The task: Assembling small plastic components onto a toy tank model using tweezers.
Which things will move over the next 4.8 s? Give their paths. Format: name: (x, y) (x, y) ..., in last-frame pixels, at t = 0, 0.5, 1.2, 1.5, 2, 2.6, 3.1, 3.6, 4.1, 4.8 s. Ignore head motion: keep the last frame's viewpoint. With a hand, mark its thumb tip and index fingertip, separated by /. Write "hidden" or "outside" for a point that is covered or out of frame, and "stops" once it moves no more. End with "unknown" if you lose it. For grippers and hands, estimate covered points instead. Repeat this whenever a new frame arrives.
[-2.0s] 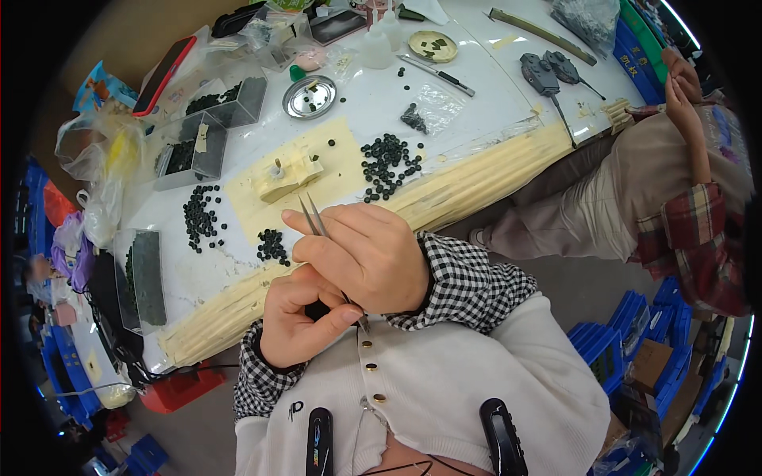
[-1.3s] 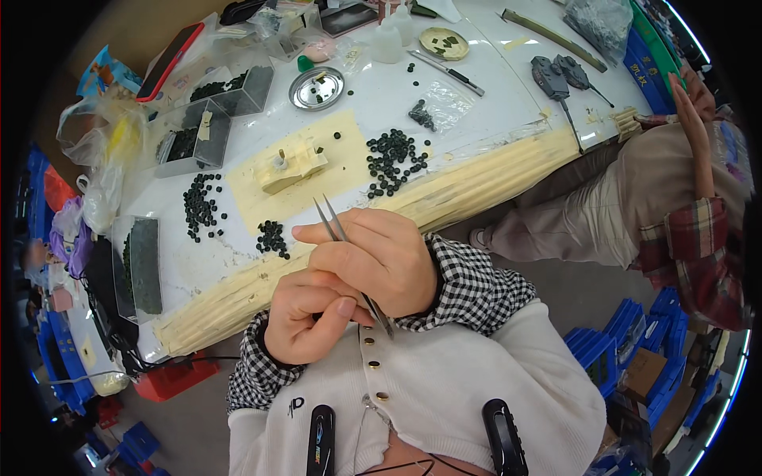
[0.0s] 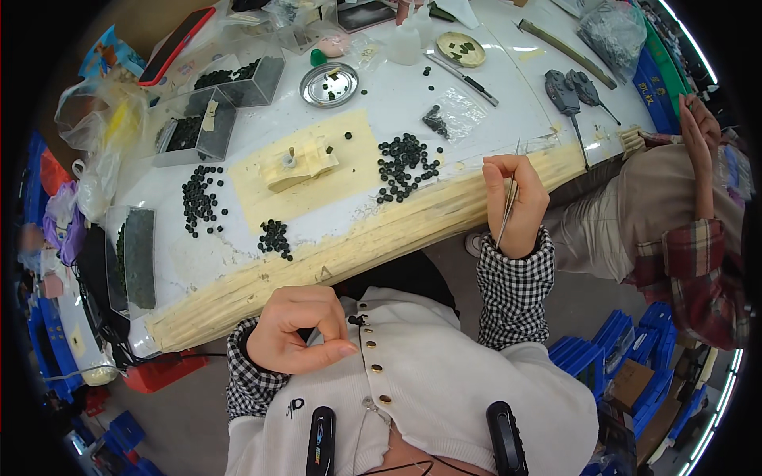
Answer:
metal tweezers: (511, 195) (523, 178) (577, 148) (584, 159) (572, 216) (566, 242) (547, 247) (547, 247) (604, 221) (671, 195)
gray toy tank turret: (562, 93) (562, 93) (565, 94) (561, 89) (506, 171) (521, 171) (523, 172) (521, 172) (520, 171) (514, 172)
left hand: (354, 347)/(327, 347) (347, 345)/(323, 344) (350, 342)/(326, 340) (353, 331)/(339, 325) (471, 198)/(472, 175) (487, 192)/(489, 170) (491, 198)/(491, 173) unknown
right hand: (484, 166)/(494, 165) (506, 144)/(518, 149) (576, 133)/(580, 131) (581, 137)/(586, 132) (550, 194)/(555, 178) (543, 256)/(564, 216) (512, 244)/(539, 226) (511, 240)/(537, 224) (627, 241)/(591, 188) (672, 180)/(684, 170)

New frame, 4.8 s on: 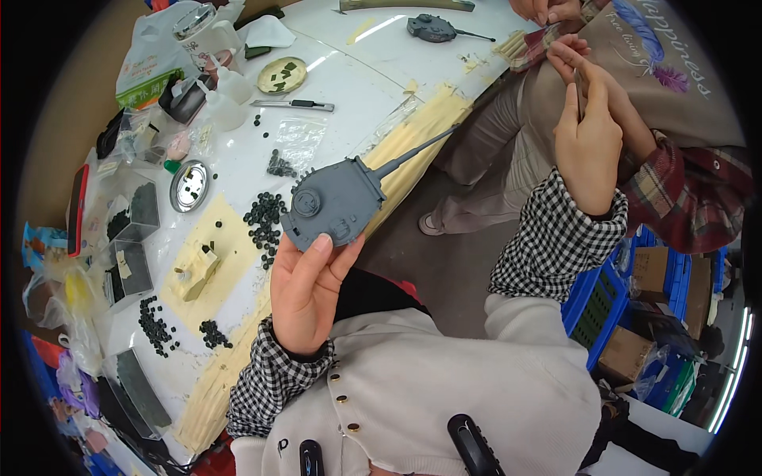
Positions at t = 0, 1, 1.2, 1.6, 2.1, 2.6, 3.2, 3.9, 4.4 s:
metal tweezers: (581, 98) (541, 208) (542, 212) (543, 211) (536, 187) (538, 176) (533, 208) (451, 212) (446, 174)
gray toy tank turret: (333, 203) (336, 199) (336, 198) (335, 198) (340, 196) (339, 195) (349, 195) (347, 199) (363, 153)
left hand: (322, 236)/(324, 204) (325, 226)/(331, 196) (324, 226)/(331, 196) (324, 225)/(332, 197) (326, 225)/(335, 197) (324, 224)/(334, 198) (336, 222)/(341, 196) (332, 226)/(339, 199) (320, 235)/(333, 205)
right hand: (572, 81)/(586, 59) (525, 190)/(535, 143) (528, 191)/(534, 143) (530, 190)/(533, 143) (519, 177)/(525, 126) (517, 165)/(518, 122) (508, 182)/(493, 139) (421, 190)/(398, 157) (428, 155)/(423, 141)

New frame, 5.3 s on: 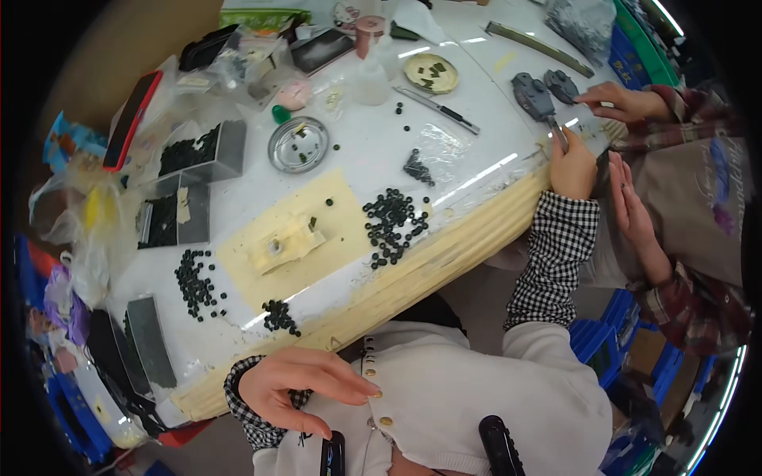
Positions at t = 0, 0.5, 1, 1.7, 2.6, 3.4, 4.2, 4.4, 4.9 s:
metal tweezers: (561, 137) (574, 162) (570, 140) (562, 139) (550, 205) (583, 212) (505, 275) (505, 275) (541, 254)
gray toy tank turret: (533, 96) (541, 100) (541, 100) (541, 100) (465, 211) (445, 218) (436, 202) stops
left hand: (329, 437)/(357, 399) (311, 432)/(334, 396) (287, 427)/(297, 385) (303, 425)/(317, 380) (415, 286)/(393, 226) (433, 265)/(423, 223) (450, 248)/(433, 217) (453, 246)/(435, 216) (456, 242)/(439, 215)
right hand: (559, 139)/(564, 129) (561, 130)/(556, 132) (555, 127)/(561, 127) (543, 128)/(553, 133) (524, 212)/(545, 216) (539, 236)/(554, 220) (483, 261)/(500, 247) (486, 258)/(505, 243) (522, 237)/(541, 223)

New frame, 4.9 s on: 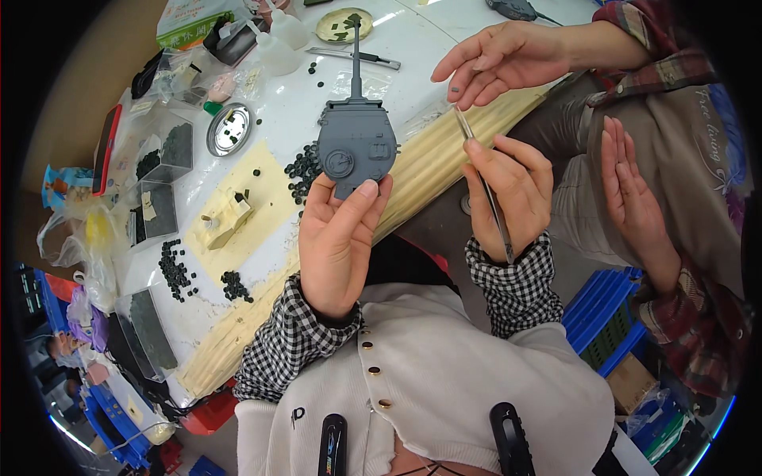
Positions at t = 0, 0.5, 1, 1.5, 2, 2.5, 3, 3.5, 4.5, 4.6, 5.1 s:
metal tweezers: (486, 182) (484, 160) (481, 156) (479, 144) (486, 146) (485, 145) (416, 179) (410, 181) (439, 165) stops
gray toy tank turret: (356, 145) (358, 143) (352, 142) (350, 141) (347, 139) (345, 138) (334, 146) (335, 150) (313, 138) stops
tiny gray plastic part: (454, 89) (454, 89) (454, 89) (454, 89) (446, 75) (443, 73) (360, 136) (353, 140) (361, 176) stops
right hand: (461, 166)/(470, 142) (468, 144)/(470, 118) (465, 137)/(464, 114) (458, 128)/(458, 101) (463, 131)/(464, 104) (466, 128)/(465, 105) (418, 200)/(399, 176) (412, 202)/(392, 179) (439, 153)/(408, 156) (437, 152)/(406, 157) (435, 152)/(402, 158)

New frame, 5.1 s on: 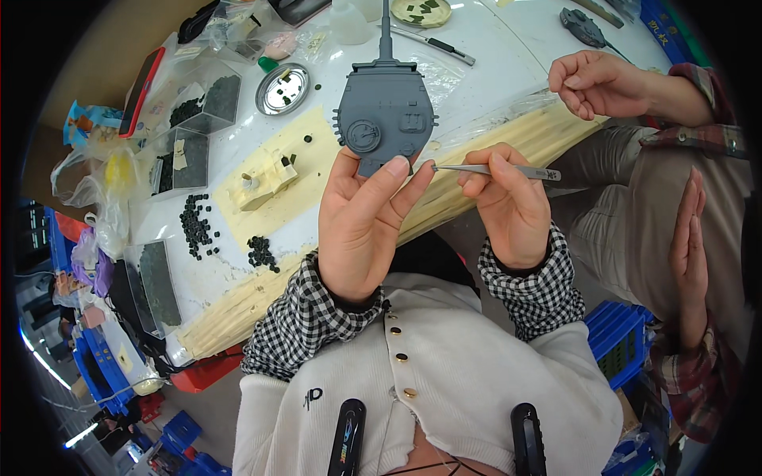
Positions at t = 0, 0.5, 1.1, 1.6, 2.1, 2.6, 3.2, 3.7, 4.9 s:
metal tweezers: (498, 170) (525, 144) (508, 175) (504, 179) (503, 179) (503, 174) (497, 179) (500, 186) (528, 151)
gray toy tank turret: (385, 115) (375, 115) (369, 117) (369, 118) (371, 117) (382, 118) (382, 120) hidden (460, 61)
tiny gray plastic part: (435, 168) (472, 118) (473, 129) (471, 126) (470, 128) (474, 120) (471, 124) (469, 131) (487, 98)
left hand: (398, 159)/(385, 126) (389, 158)/(377, 126) (379, 162)/(368, 120) (380, 163)/(369, 122) (387, 161)/(375, 127) (395, 167)/(383, 128) (395, 170)/(384, 135) unknown
right hand: (502, 157)/(468, 155) (500, 131)/(495, 126) (490, 162)/(492, 140) (490, 165)/(488, 144) (484, 163)/(483, 146) (487, 154)/(480, 135) (476, 165)/(470, 134) (473, 177)/(472, 138) (514, 119)/(513, 82)

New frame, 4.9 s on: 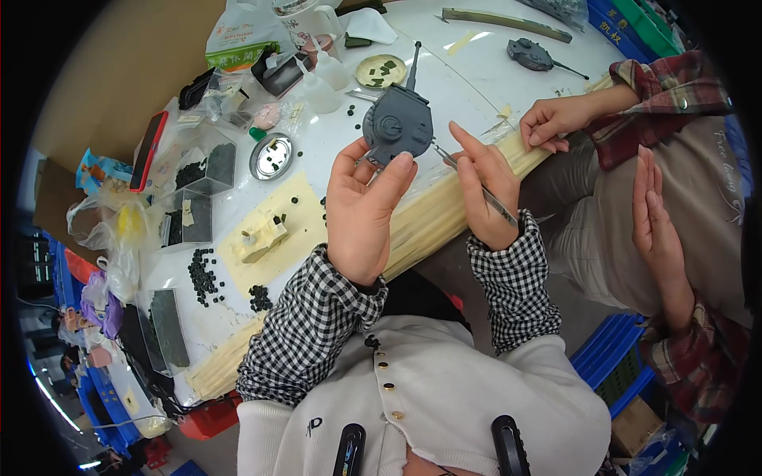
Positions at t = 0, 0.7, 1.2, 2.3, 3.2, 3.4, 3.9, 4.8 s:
metal tweezers: (479, 187) (490, 193) (492, 210) (469, 202) (438, 223) (426, 236) (417, 245) (404, 242)
gray toy tank turret: (399, 124) (401, 123) (471, 99) (465, 112) stops
tiny gray plastic part: (437, 148) (451, 153) (453, 167) (407, 197) (361, 244) (358, 249) (358, 256) (371, 246)
left hand: (404, 156)/(382, 140) (394, 150)/(392, 134) (467, 103)/(460, 107) (403, 226)/(394, 194) (336, 239)/(363, 232) (336, 248)/(359, 236) (338, 256)/(358, 241) (353, 251)/(373, 243)
right hand: (463, 161)/(456, 129) (477, 167)/(472, 154) (478, 187)/(477, 179) (507, 168)/(444, 193) (460, 213)/(407, 214) (410, 247)/(394, 235) (386, 259)/(383, 241) (382, 244)/(378, 240)

